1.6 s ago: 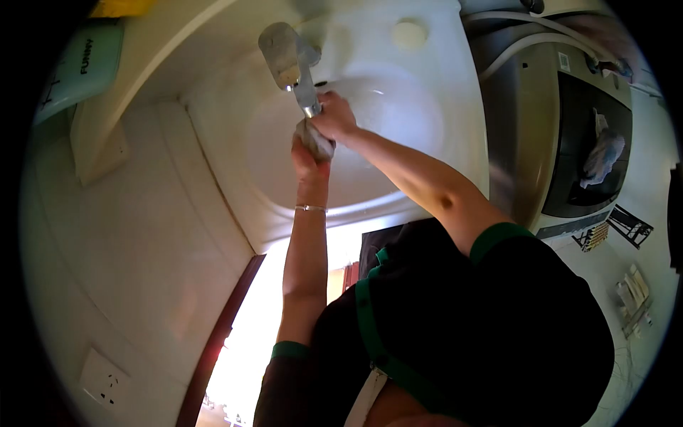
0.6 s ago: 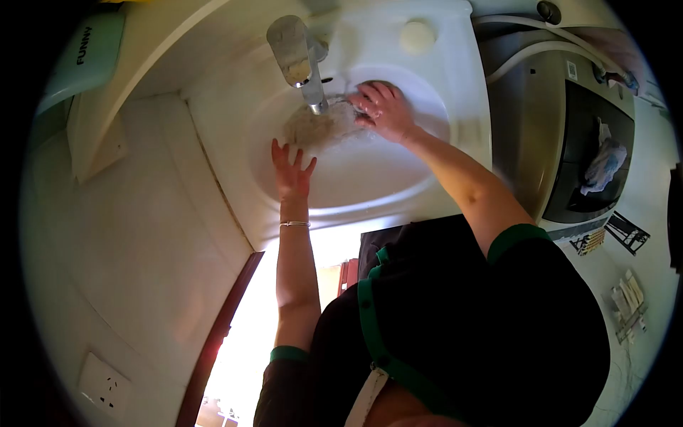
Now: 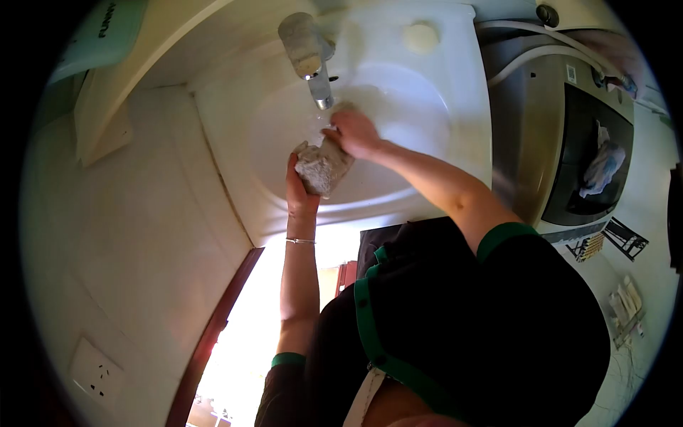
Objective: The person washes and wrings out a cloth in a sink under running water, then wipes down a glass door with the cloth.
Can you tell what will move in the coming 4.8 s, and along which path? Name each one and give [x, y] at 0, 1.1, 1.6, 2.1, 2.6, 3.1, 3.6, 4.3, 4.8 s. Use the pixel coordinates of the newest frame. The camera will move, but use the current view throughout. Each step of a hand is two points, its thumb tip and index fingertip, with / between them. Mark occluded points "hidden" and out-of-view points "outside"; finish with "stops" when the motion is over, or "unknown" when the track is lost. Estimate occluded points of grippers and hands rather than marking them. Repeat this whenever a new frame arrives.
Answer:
beige cloth: [323, 167] [322, 116] [324, 143] [332, 139] [291, 159] [363, 146] [337, 129] [397, 132] [323, 139]
left hand: [291, 154]/[307, 143] [299, 129]/[298, 126] [300, 127]/[315, 121] [312, 132]/[320, 122] [264, 175]/[259, 162] [291, 181]/[288, 172] stops
right hand: [328, 133]/[334, 128] [355, 117]/[351, 94] [313, 117]/[320, 101] [330, 107]/[332, 100] [288, 200]/[281, 187] [409, 176]/[400, 169] [352, 134]/[340, 128] [418, 187]/[407, 168] [349, 143]/[338, 124]

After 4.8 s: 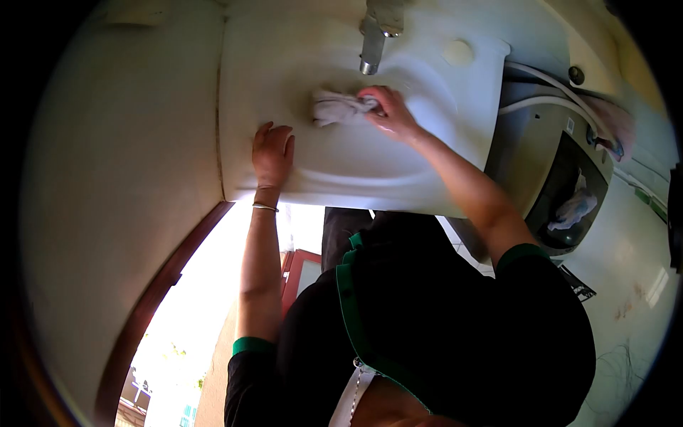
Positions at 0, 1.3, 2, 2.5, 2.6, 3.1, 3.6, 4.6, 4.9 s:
beige cloth: [340, 107] [339, 126] [337, 115] [310, 116] [301, 114] [327, 99] [352, 114] [334, 96] [324, 122]
left hand: [290, 137]/[289, 129] [316, 106]/[328, 104] [315, 96]/[330, 93] [297, 88]/[303, 83] [320, 95]/[312, 89] [316, 88]/[314, 85] [331, 96]/[329, 88] [318, 98]/[320, 93] [318, 99]/[317, 90]
right hand: [365, 118]/[360, 98] [337, 93]/[343, 89] [332, 86]/[340, 89] [299, 135]/[303, 115] [288, 132]/[289, 124] [340, 101]/[343, 96] [333, 102]/[335, 90] [358, 81]/[362, 72] [303, 138]/[308, 122]

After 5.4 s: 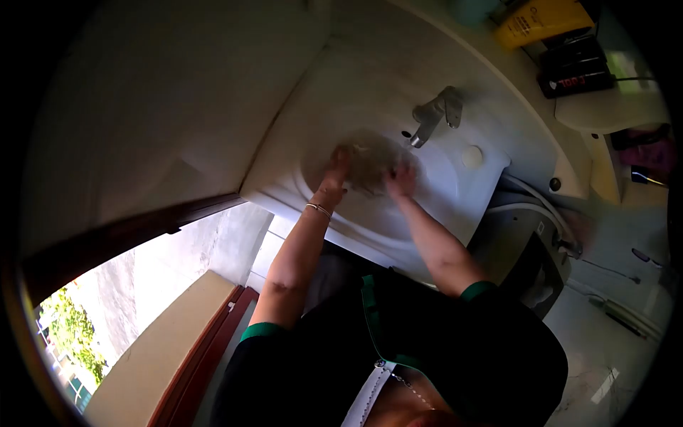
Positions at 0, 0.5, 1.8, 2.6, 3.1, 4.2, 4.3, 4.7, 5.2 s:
beige cloth: [368, 162] [361, 189] [347, 169] [349, 175] [357, 175] [390, 178] [390, 180] [433, 209] hidden
left hand: [357, 165]/[346, 150] [358, 153]/[362, 156] [339, 148]/[353, 152] [341, 157]/[356, 158] [339, 166]/[356, 160] [377, 153]/[371, 152] [398, 167]/[387, 163] [446, 218]/[458, 204] [462, 255]/[466, 247]
right hand: [387, 168]/[400, 160] [364, 154]/[367, 158] [340, 183]/[347, 165] [352, 188]/[350, 163] [438, 128]/[446, 107] [420, 163]/[413, 150] [412, 165]/[399, 155] [425, 162]/[414, 164] [423, 168]/[418, 178]

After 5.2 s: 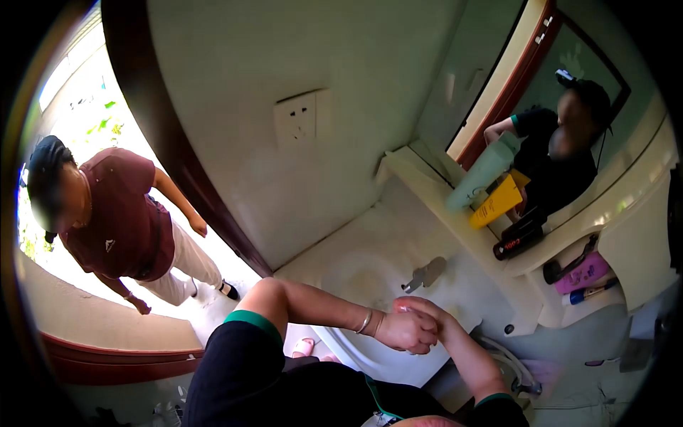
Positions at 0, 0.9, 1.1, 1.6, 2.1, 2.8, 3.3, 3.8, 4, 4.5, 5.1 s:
beige cloth: hidden hidden hidden [215, 264] hidden hidden hidden hidden hidden hidden [197, 347]
blue and white cloth: outside outside outside outside outside [464, 409] outside outside outside outside outside
left hand: [415, 352]/[418, 346] [399, 345]/[401, 346] [388, 341]/[391, 345] [220, 264]/[224, 253] [209, 245]/[201, 244] [282, 330]/[291, 322] outside outside outside outside outside
right hand: [405, 302]/[400, 308] [337, 322]/[336, 324] [330, 320]/[328, 319] [364, 319]/[366, 310] [396, 354]/[410, 345] [455, 423]/[462, 423] outside outside outside outside outside

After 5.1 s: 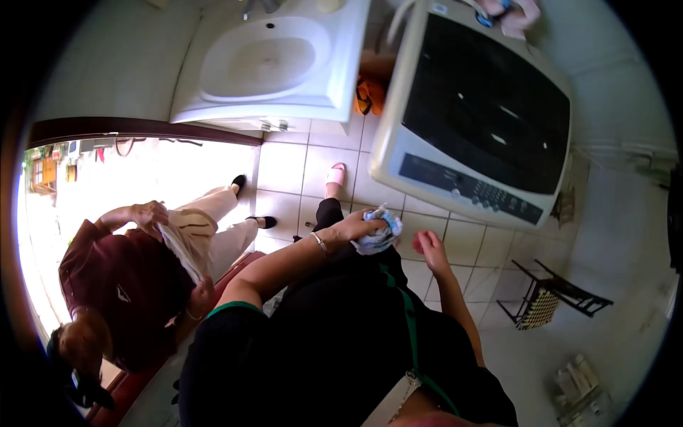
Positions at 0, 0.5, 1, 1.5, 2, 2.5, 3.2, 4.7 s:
blue and white cloth: [377, 231] [303, 149] [360, 143] [357, 146] [348, 156] [347, 159] [348, 156] [289, 249]
left hand: [386, 223]/[388, 221] [310, 162]/[307, 152] [359, 149]/[367, 133] [347, 147]/[368, 148] [344, 149]/[365, 167] [344, 153]/[365, 172] [344, 151]/[363, 167] [300, 220]/[310, 220]
right hand: [420, 234]/[416, 235] [390, 214]/[393, 219] [465, 242]/[469, 238] [398, 239]/[398, 242] [352, 240]/[349, 243] [342, 212]/[344, 213] [342, 211]/[345, 212] [288, 246]/[296, 250]

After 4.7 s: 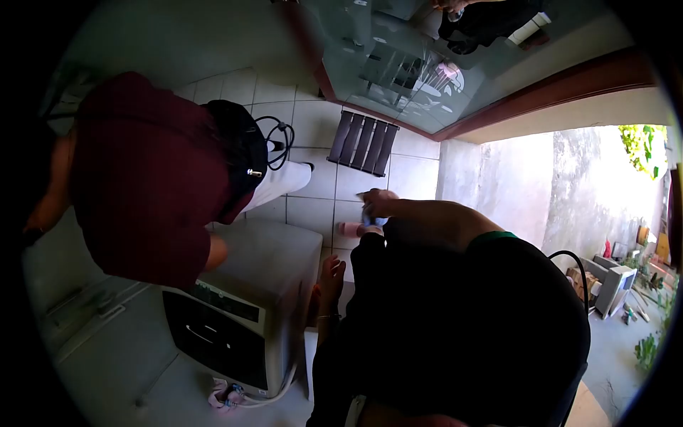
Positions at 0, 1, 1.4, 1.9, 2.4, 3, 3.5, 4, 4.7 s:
blue and white cloth: [370, 211] [463, 231] [411, 207] [373, 174] [366, 167] [365, 141] [374, 157] [377, 154] [466, 121]
dark slatted folding stool: [363, 143] [363, 143] [363, 139] [364, 161] [351, 209] hidden hidden [358, 200] [358, 200]
left hand: [343, 265]/[337, 259] [348, 250]/[353, 249] [355, 148]/[359, 137] [359, 140]/[358, 136] [346, 202]/[348, 203] [366, 170]/[365, 164] [365, 169]/[363, 155] [373, 159]/[378, 153] [359, 128]/[362, 129]
right hand: [370, 216]/[365, 206] [444, 236]/[445, 237] [393, 204]/[396, 210] [364, 166]/[364, 173] [357, 162]/[358, 167] [367, 135]/[364, 132] [374, 158]/[372, 145] [378, 165]/[390, 148] [454, 123]/[459, 118]

